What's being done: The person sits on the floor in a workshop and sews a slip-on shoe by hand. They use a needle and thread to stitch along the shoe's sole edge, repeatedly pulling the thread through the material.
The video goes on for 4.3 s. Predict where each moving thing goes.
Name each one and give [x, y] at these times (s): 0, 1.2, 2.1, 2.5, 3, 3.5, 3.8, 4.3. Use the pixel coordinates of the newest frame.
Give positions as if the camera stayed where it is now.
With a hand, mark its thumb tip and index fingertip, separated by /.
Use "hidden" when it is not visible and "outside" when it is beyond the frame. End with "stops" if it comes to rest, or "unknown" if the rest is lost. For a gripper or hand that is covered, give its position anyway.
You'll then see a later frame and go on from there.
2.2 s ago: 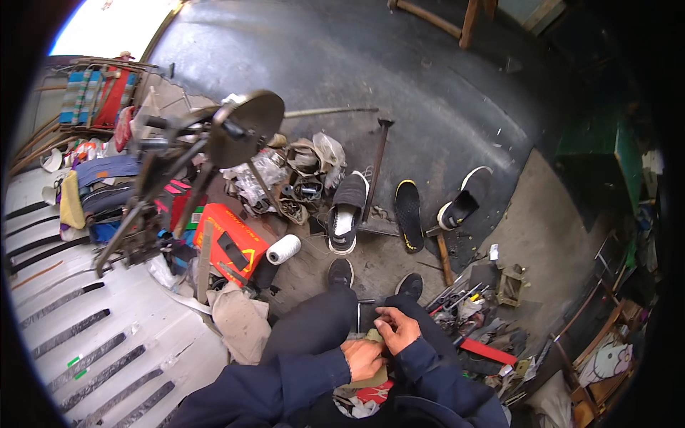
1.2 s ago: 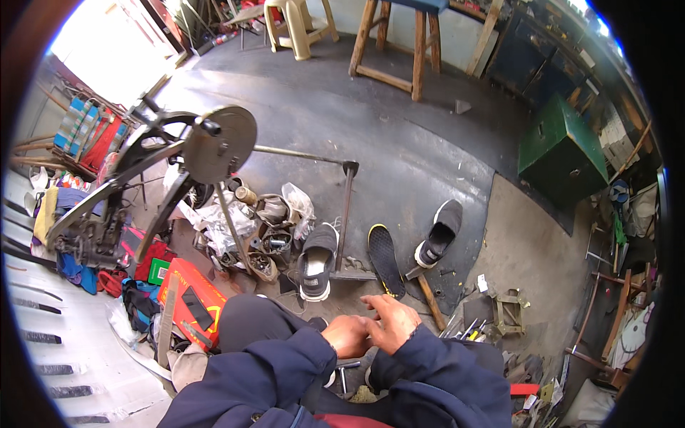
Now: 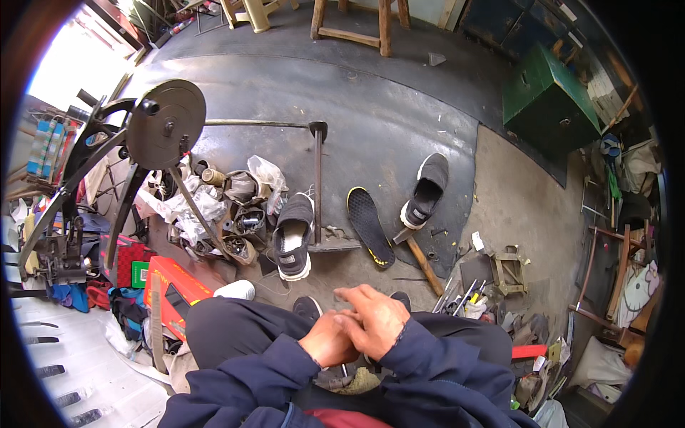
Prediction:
beige canvas cloth: [182, 370] [191, 391] [155, 404] [66, 366] [374, 318] [379, 306] [385, 305] [368, 316]
left hand: [359, 346]/[367, 330] [224, 403]/[208, 396] outside unknown
right hand: [341, 320]/[341, 294] [365, 281]/[359, 262] [362, 286]/[357, 269] [341, 352]/[316, 315] [597, 318]/[583, 300] [497, 336]/[501, 323] [549, 336]/[561, 316] [419, 404]/[441, 384]

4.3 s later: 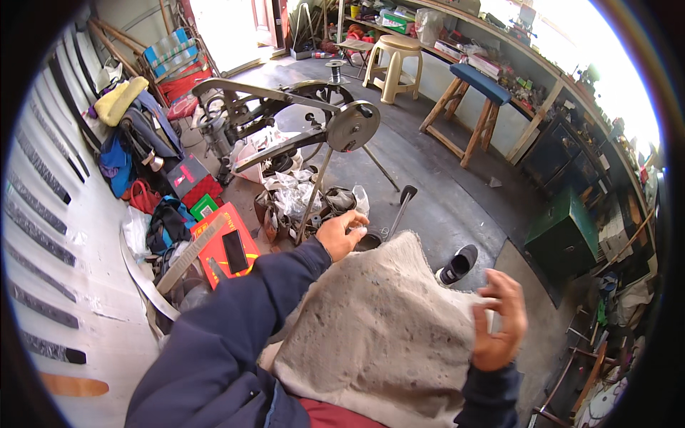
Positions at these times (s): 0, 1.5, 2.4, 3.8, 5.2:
dark slip-on shoe with white sole: [367, 242] [438, 250] [431, 333] [441, 339] [441, 337]
white sewing thread: hidden [464, 149] [372, 272] stops
left hand: [365, 230]/[365, 223] [401, 314]/[387, 305] [423, 347]/[447, 326] [439, 358]/[465, 331] [441, 355]/[464, 335]
right hand: [473, 308]/[492, 275] [461, 297]/[457, 277] [442, 339]/[479, 328] [478, 311]/[475, 303] [473, 309]/[471, 303]

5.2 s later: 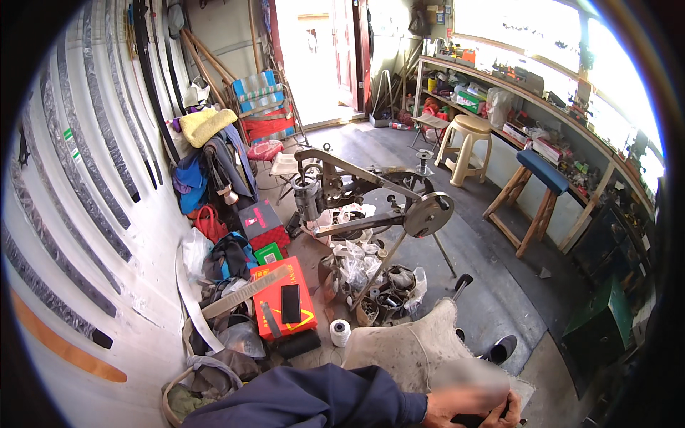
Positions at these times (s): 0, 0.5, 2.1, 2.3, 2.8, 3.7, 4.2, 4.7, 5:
dark slip-on shoe with white sole: [467, 417] [467, 418] [454, 418] stops

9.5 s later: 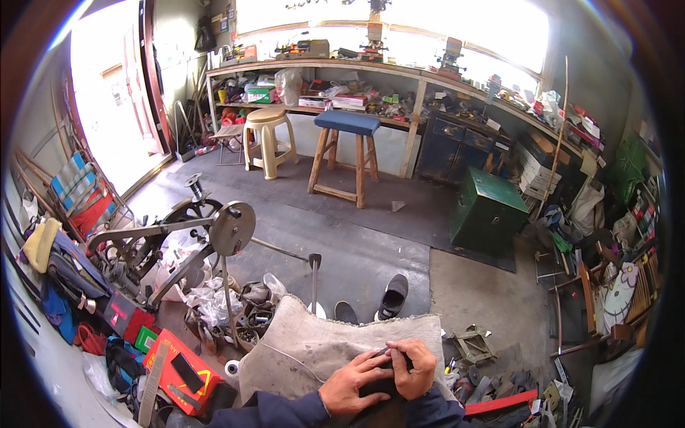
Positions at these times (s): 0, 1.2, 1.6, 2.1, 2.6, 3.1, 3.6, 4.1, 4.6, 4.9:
dark slip-on shoe with white sole: [380, 388] [374, 386] [377, 395] [372, 374] [384, 366] [402, 366] [439, 370] [403, 381] [398, 375] [403, 375]
metal stitching awl: hidden hidden hidden hidden hidden [423, 391] [470, 387] [489, 390] [441, 373] [456, 367]
left hand: [386, 397]/[395, 373] [377, 395]/[392, 368] [386, 378]/[406, 348] [375, 369]/[383, 329] [393, 371]/[396, 332] [415, 375]/[421, 338] [447, 378]/[463, 341] [423, 382]/[431, 342] [418, 381]/[424, 340] [423, 380]/[431, 343]
right hand: [397, 349]/[393, 345] [458, 369]/[455, 365] [381, 414]/[381, 412] [396, 413]/[401, 408] [404, 404]/[406, 400] [405, 402]/[407, 401] [477, 389]/[470, 397] [475, 396]/[476, 386] [428, 379]/[430, 385] [448, 380]/[434, 353]

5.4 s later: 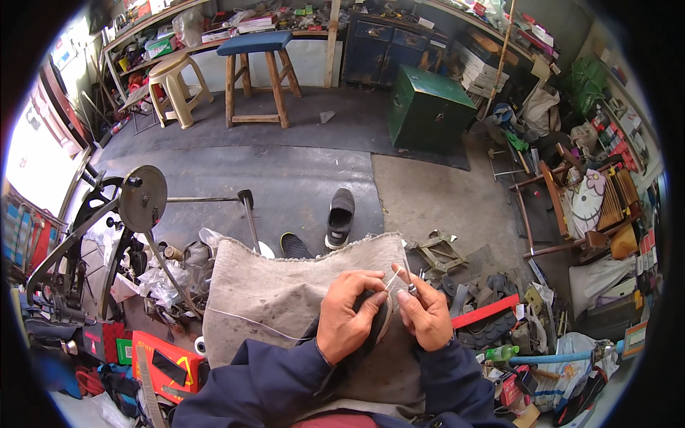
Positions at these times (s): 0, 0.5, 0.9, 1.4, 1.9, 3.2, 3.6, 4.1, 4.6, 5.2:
dark slip-on shoe with white sole: [364, 326] [364, 333] [367, 334] [368, 332] [373, 329] [351, 339] [351, 339] [351, 339] [350, 340] [340, 341]
metal stitching awl: [412, 288] [432, 283] [433, 283] [439, 284] [435, 293] [438, 289] [433, 263] [431, 292] [399, 297] [392, 301]
white sewing thread: [393, 280] [405, 285] [396, 281] [397, 290] [388, 293] [406, 291] [388, 289] [383, 303] [265, 373] [264, 370]
left hand: [382, 297]/[380, 288] [371, 289]/[371, 286] [371, 287]/[372, 282] [369, 283]/[370, 281] [373, 285]/[373, 281] [304, 381]/[307, 390] [235, 373]/[238, 382] [255, 392]/[254, 381] [269, 387]/[257, 391] [248, 366]/[258, 389]
right hand: [400, 296]/[395, 269] [451, 284]/[450, 297] [457, 286]/[447, 277] [429, 281]/[411, 295] [427, 292]/[420, 315] [427, 287]/[425, 307] [424, 262]/[422, 282] [421, 291]/[414, 307] [381, 315]/[396, 303] [365, 315]/[393, 318]

